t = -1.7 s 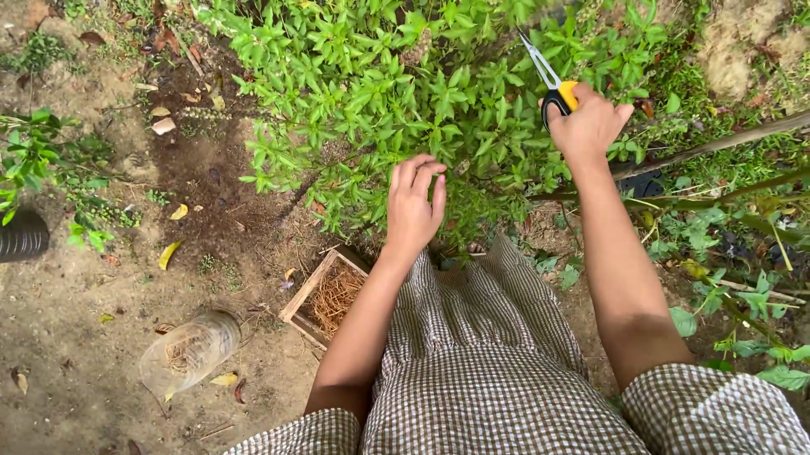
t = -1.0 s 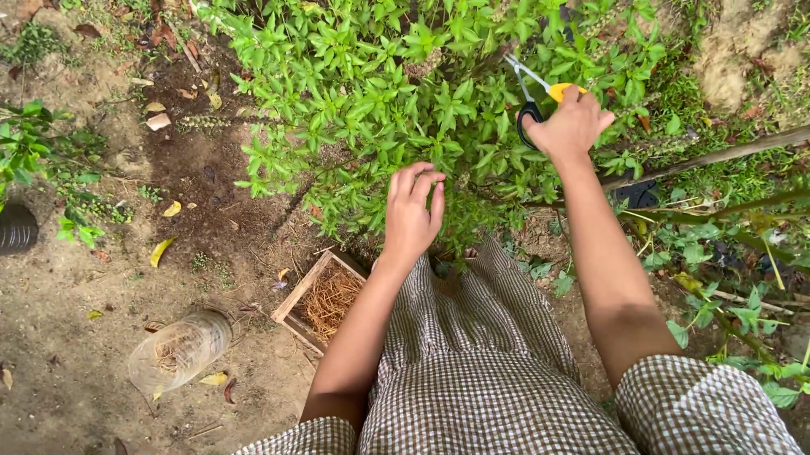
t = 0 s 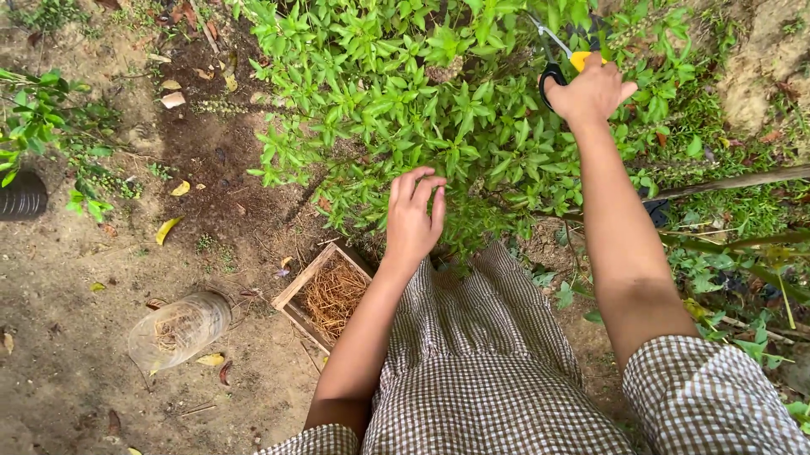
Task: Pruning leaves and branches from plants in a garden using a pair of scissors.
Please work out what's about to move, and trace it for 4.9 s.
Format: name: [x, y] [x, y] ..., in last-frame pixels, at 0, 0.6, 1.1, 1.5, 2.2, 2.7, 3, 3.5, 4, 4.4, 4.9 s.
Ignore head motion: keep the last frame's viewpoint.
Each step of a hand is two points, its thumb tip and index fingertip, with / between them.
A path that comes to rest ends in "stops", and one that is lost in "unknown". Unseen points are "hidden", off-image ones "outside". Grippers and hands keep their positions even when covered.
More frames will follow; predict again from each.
yellow and black scissors: [561, 57] [590, 126] [584, 171] [555, 214] [484, 269] [442, 198] [435, 185] [439, 181] [480, 240] [495, 218] [488, 184]
left hand: [440, 192]/[440, 180] [440, 195]/[438, 184] [434, 220]/[432, 210] [431, 277]/[428, 268] [432, 345]/[429, 335] [397, 318]/[395, 309] [387, 308]/[385, 302] [382, 298]/[381, 291] [390, 275]/[388, 264] [421, 252]/[422, 237] [438, 203]/[430, 174]
right hand: [546, 81]/[589, 62] [570, 145]/[591, 147] [569, 189]/[579, 196] [536, 239]/[558, 233] [473, 295]/[500, 266] [444, 220]/[460, 192] [439, 207]/[451, 175] [447, 199]/[462, 186] [470, 259]/[500, 244] [486, 233]/[513, 227] [489, 202]/[507, 178]

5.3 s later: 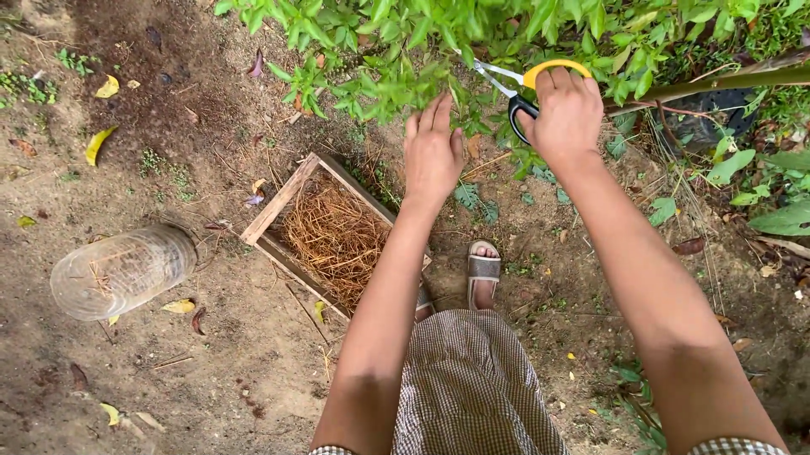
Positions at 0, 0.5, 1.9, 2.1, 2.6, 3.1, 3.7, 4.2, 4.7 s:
yellow and black scissors: [521, 90] [520, 119] [465, 56] [483, 58] [472, 35] [452, 30] [456, 44] [581, 150] [614, 81]
left hand: [456, 131]/[445, 92] [437, 143]/[437, 93] [429, 152]/[423, 124] [428, 155]/[421, 123] [429, 153]/[423, 123] [428, 153]/[421, 123] [429, 152]/[423, 122] [444, 163]/[439, 129] [537, 152]/[538, 116]
right hand: [519, 114]/[541, 80] [521, 141]/[546, 119] [474, 79]/[495, 63] [478, 84]/[516, 52] [476, 68]/[503, 25] [462, 57]/[480, 14] [465, 68]/[487, 51] [552, 165]/[583, 168] [592, 93]/[610, 118]

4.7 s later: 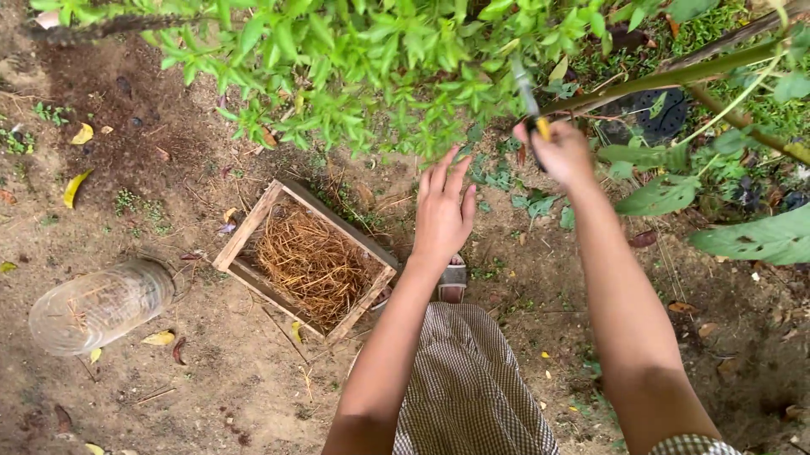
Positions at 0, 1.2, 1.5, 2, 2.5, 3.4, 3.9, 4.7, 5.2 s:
yellow and black scissors: [534, 116] [552, 106] [555, 113] [555, 107] [551, 92] [611, 71] [612, 53] [512, 207] [530, 181]
left hand: [471, 189]/[466, 156] [500, 176]/[493, 145] [500, 176]/[493, 144] [499, 177]/[493, 145] [497, 178]/[491, 147] [500, 175]/[495, 144] [499, 181]/[492, 152] [435, 234]/[423, 202] [288, 342]/[259, 313]
right hand: [516, 129]/[538, 148] [546, 122]/[549, 138] [572, 110]/[532, 144] [587, 101]/[530, 124] [582, 87]/[535, 108] [585, 79]/[635, 79] [587, 64]/[628, 65] [508, 235]/[513, 231] [501, 235]/[507, 210]

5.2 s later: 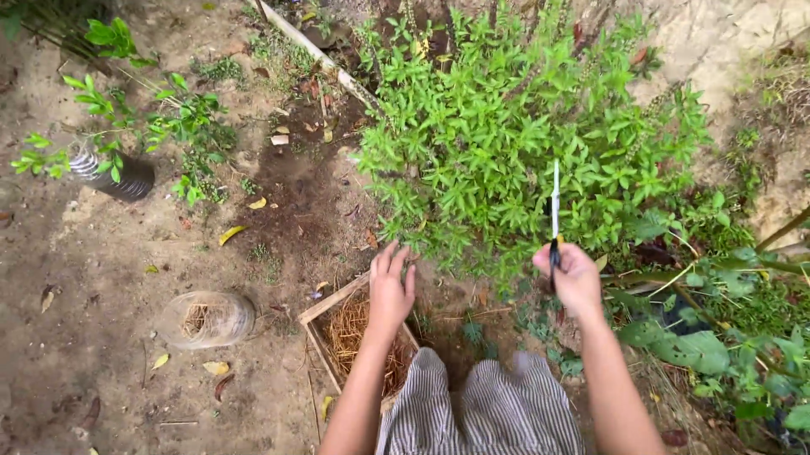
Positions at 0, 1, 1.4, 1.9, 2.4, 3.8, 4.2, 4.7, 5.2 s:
yellow and black scissors: [554, 234] [592, 169] [552, 146] [533, 140] [534, 141] [534, 113] [520, 126] [514, 123] [511, 113]
dry brown seed spike: hidden [515, 88] [490, 63] [489, 57] [485, 60] hidden hidden hidden hidden
dark dried seed spike: hidden hidden hidden hidden hidden hidden [467, 79] [452, 78] [386, 49]
left hand: [412, 269]/[406, 249] [527, 111]/[523, 106] [498, 76]/[489, 86] [497, 74]/[486, 85] [495, 73]/[484, 82] [469, 106]/[468, 99] [471, 98]/[475, 78] [463, 97]/[463, 81] [398, 64]/[385, 48]
right hand: [536, 259]/[541, 252] [576, 194]/[606, 171] [552, 161]/[570, 140] [531, 157]/[549, 140] [536, 156]/[549, 145] [531, 131]/[552, 110] [517, 140]/[537, 126] [514, 135]/[532, 130] [514, 123]/[525, 117]

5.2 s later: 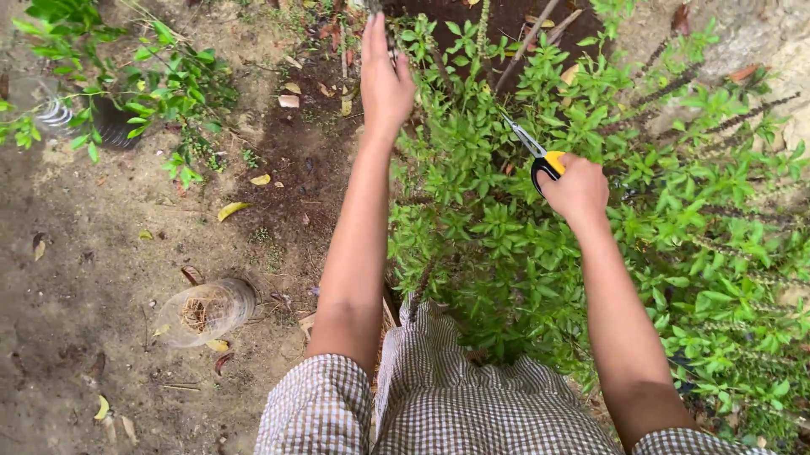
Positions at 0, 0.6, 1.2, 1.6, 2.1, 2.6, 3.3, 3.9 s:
yellow and black scissors: [539, 154] [543, 159] [500, 247] [447, 262] [418, 195] [452, 174] [402, 186] [424, 213]
dry brown seed spike: hidden hidden hidden hidden [360, 99] [360, 99] [352, 105] [303, 83]
left hand: [396, 54]/[380, 23] [361, 127]/[361, 109] [361, 230]/[359, 213] [370, 222]/[364, 212] [352, 152]/[345, 157] [356, 150]/[347, 134] [346, 130]/[345, 131] [310, 97]/[310, 91]
right hand: [539, 173]/[555, 163] [546, 178]/[564, 163] [490, 276]/[522, 250] [447, 285]/[470, 257] [422, 208]/[433, 194] [446, 195]/[476, 178] [396, 198]/[414, 183] [413, 222]/[440, 225]

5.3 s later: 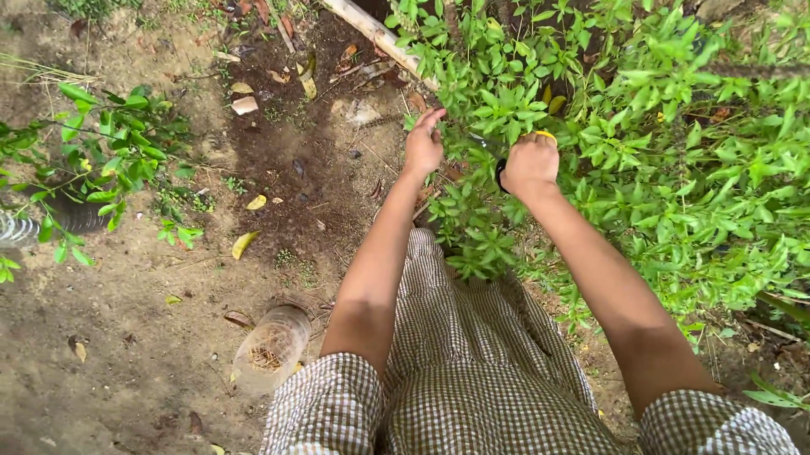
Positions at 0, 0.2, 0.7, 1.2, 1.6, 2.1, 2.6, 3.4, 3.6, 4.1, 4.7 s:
yellow and black scissors: [506, 154] [502, 152] [505, 153] [499, 140] [524, 34] [492, 81] [499, 86] [498, 96] [500, 100] [497, 101] [543, 96]
thin brown seed stalk: [430, 101] [428, 94] [375, 70] [337, 70] hidden hidden hidden hidden hidden hidden hidden
green basil flower sprig: hidden hidden hidden hidden hidden [425, 26] [425, 26] [408, 19] [411, 17] [406, 15] [308, 9]
left hand: [434, 132]/[444, 107] [434, 135]/[446, 110] [388, 117]/[395, 83] [374, 123]/[382, 96] [417, 144]/[415, 121] [441, 140]/[443, 119] [430, 126]/[432, 103] [430, 57]/[435, 11] [431, 56]/[434, 12] [429, 64]/[428, 20] [345, 45]/[341, 16]
right hand: [511, 166]/[527, 147] [506, 165]/[523, 144] [497, 166]/[529, 151] [496, 151]/[519, 147] [517, 56]/[547, 38] [493, 88]/[519, 67] [504, 100]/[522, 84] [491, 114]/[522, 101] [494, 120]/[523, 108] [494, 115]/[517, 110] [530, 115]/[563, 110]

